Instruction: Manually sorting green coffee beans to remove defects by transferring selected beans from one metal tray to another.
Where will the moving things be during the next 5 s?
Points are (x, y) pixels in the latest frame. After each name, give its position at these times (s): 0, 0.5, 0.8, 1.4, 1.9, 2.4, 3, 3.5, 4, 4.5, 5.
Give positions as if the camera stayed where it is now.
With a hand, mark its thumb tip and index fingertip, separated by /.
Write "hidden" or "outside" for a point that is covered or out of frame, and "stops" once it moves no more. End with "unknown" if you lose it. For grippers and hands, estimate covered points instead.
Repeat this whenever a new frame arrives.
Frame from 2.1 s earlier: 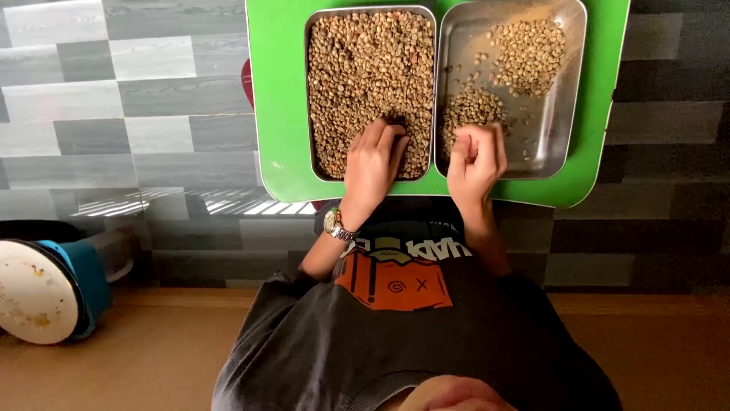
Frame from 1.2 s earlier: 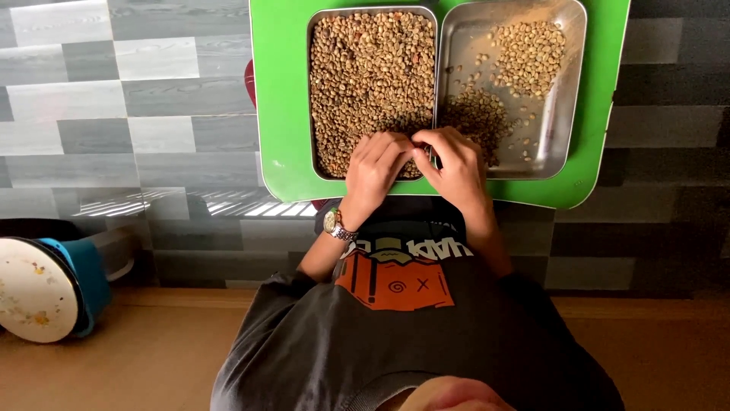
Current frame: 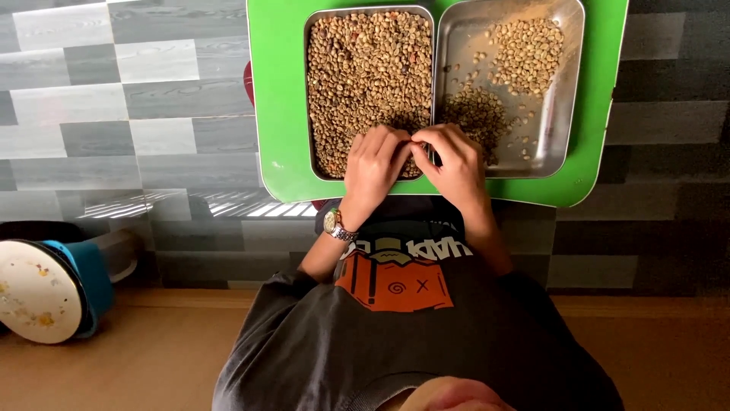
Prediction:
small handful of green coffee beans: hidden hidden hidden hidden hidden (467, 152) hidden hidden (486, 155) (480, 152) hidden
left hand: (415, 143)/(409, 139) (410, 135)/(403, 130) (408, 134)/(403, 131) (409, 136)/(403, 136) (409, 137)/(410, 137) (436, 129)/(443, 132) (476, 109)/(475, 113) unknown
right hand: (416, 141)/(415, 140) (415, 140)/(414, 139) (414, 140)/(413, 139) (413, 141)/(414, 138) (414, 140)/(413, 138) (455, 139)/(453, 135) (486, 131)/(487, 133) (476, 128)/(477, 129) (475, 129)/(474, 132) (462, 129)/(462, 131) (412, 147)/(408, 142)

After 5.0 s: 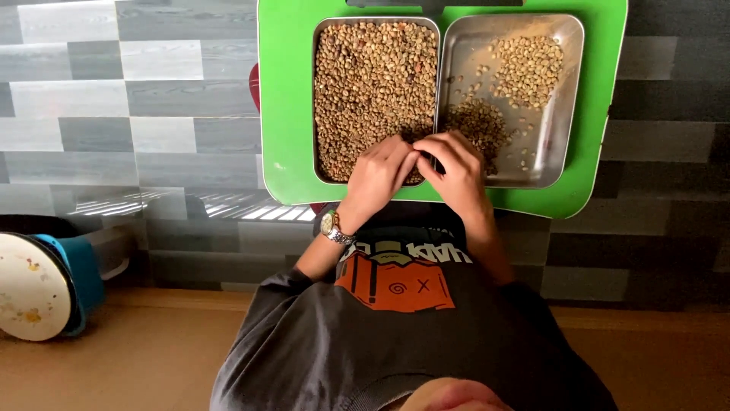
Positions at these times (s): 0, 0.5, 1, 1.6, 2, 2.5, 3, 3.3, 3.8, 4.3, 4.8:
small handful of green coffee beans: hidden hidden hidden hidden hidden hidden (461, 165) (495, 162) (466, 161) (460, 162) (455, 163)
left hand: (417, 153)/(406, 160) (418, 153)/(406, 161) (421, 158)/(408, 163) (425, 164)/(405, 168) (422, 160)/(408, 164) (425, 161)/(406, 172) (425, 157)/(409, 150) (420, 150)/(404, 141) (419, 147)/(408, 148) (421, 160)/(414, 158) (404, 150)/(395, 145)
right hand: (418, 151)/(415, 145) (418, 149)/(417, 150) (418, 153)/(423, 155) (491, 138)/(496, 142) (428, 149)/(425, 155) (420, 159)/(424, 164) (447, 147)/(447, 151) (481, 140)/(484, 143) (448, 143)/(452, 145) (419, 154)/(422, 156) (434, 148)/(436, 149)

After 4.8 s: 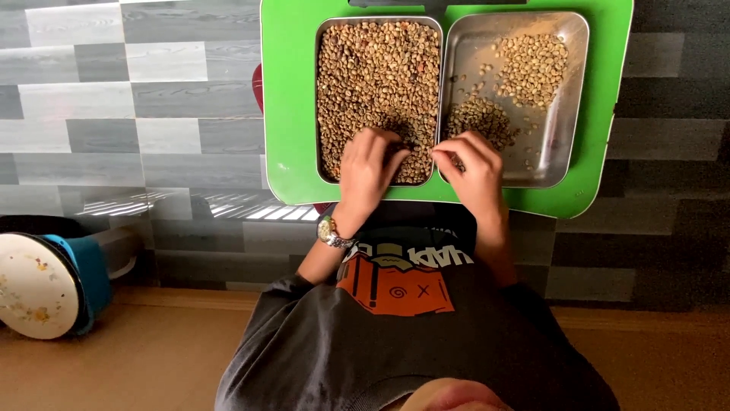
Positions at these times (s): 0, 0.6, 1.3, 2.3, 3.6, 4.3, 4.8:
small handful of green coffee beans: (459, 163) hidden hidden hidden (454, 166) (479, 162) hidden
left hand: (407, 151)/(398, 145) (399, 145)/(395, 147) (423, 165)/(419, 162) (412, 156)/(398, 151) (426, 162)/(409, 153) (419, 153)/(411, 152) (420, 150)/(411, 152)
right hand: (437, 148)/(439, 149) (466, 135)/(471, 138) (419, 158)/(426, 165) (482, 137)/(481, 141) (438, 153)/(436, 155) (464, 143)/(467, 145) (429, 149)/(430, 148)

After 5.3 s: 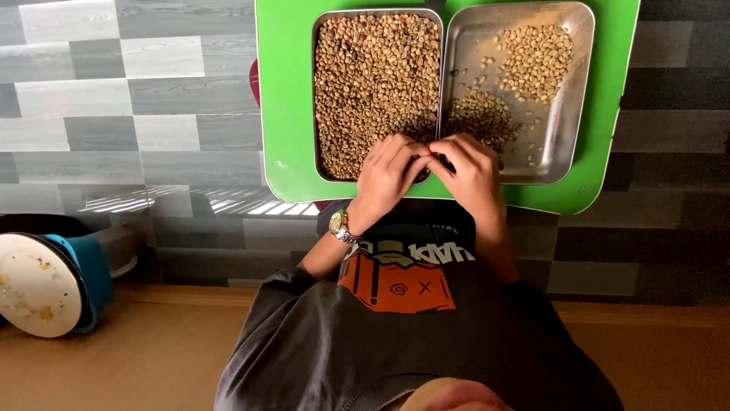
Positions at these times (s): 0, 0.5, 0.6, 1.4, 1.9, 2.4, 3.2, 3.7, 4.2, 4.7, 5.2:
small handful of green coffee beans: hidden hidden hidden hidden (497, 158) hidden hidden hidden (472, 157) (469, 158) (460, 161)
left hand: (432, 158)/(427, 154) (435, 161)/(422, 154) (435, 161)/(420, 153) (408, 140)/(395, 132) (410, 141)/(400, 143) (415, 146)/(408, 148) (431, 164)/(412, 169) (412, 156)/(396, 152) (406, 151)/(392, 147) (410, 153)/(393, 155) (406, 146)/(398, 151)
right hand: (428, 151)/(430, 151) (433, 150)/(429, 156) (432, 152)/(430, 157) (492, 139)/(487, 153) (486, 139)/(481, 146) (430, 145)/(429, 145) (423, 162)/(428, 166) (439, 145)/(434, 146) (456, 134)/(455, 133) (457, 136)/(456, 143) (441, 139)/(441, 141)

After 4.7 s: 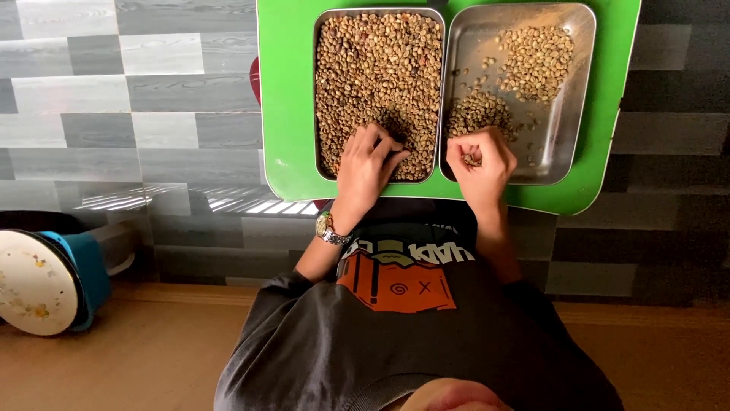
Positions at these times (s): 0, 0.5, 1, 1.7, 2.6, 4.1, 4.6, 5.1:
left hand: (412, 152)/(395, 154) (408, 145)/(400, 150) (431, 158)/(424, 161) (403, 147)/(392, 136) (399, 142)/(395, 143) (400, 136)/(396, 137) (401, 137)/(398, 138) (410, 141)/(405, 146)
right hand: (459, 136)/(458, 142) (444, 138)/(443, 141) (431, 151)/(432, 156) (449, 139)/(448, 142) (445, 137)/(444, 141) (455, 142)/(452, 143) (447, 141)/(444, 142) (439, 142)/(439, 147)

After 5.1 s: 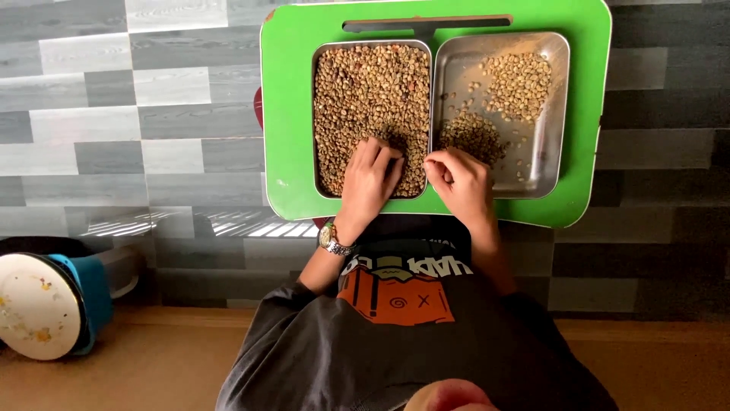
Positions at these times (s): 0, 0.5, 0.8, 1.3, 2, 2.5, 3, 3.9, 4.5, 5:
left hand: (402, 159)/(397, 163) (424, 167)/(415, 176) (411, 166)/(402, 158) (394, 160)/(388, 158) (430, 170)/(419, 172) (403, 166)/(389, 150) (401, 163)/(393, 161) (422, 170)/(408, 178) (404, 175)/(389, 181) (425, 176)/(410, 180)
right hand: (429, 158)/(429, 163) (429, 165)/(425, 168) (433, 161)/(431, 164) (444, 157)/(444, 161) (432, 162)/(430, 167) (439, 159)/(438, 161) (433, 162)/(432, 165) (425, 168)/(426, 170) (420, 172)/(419, 173) (418, 177)/(423, 180)

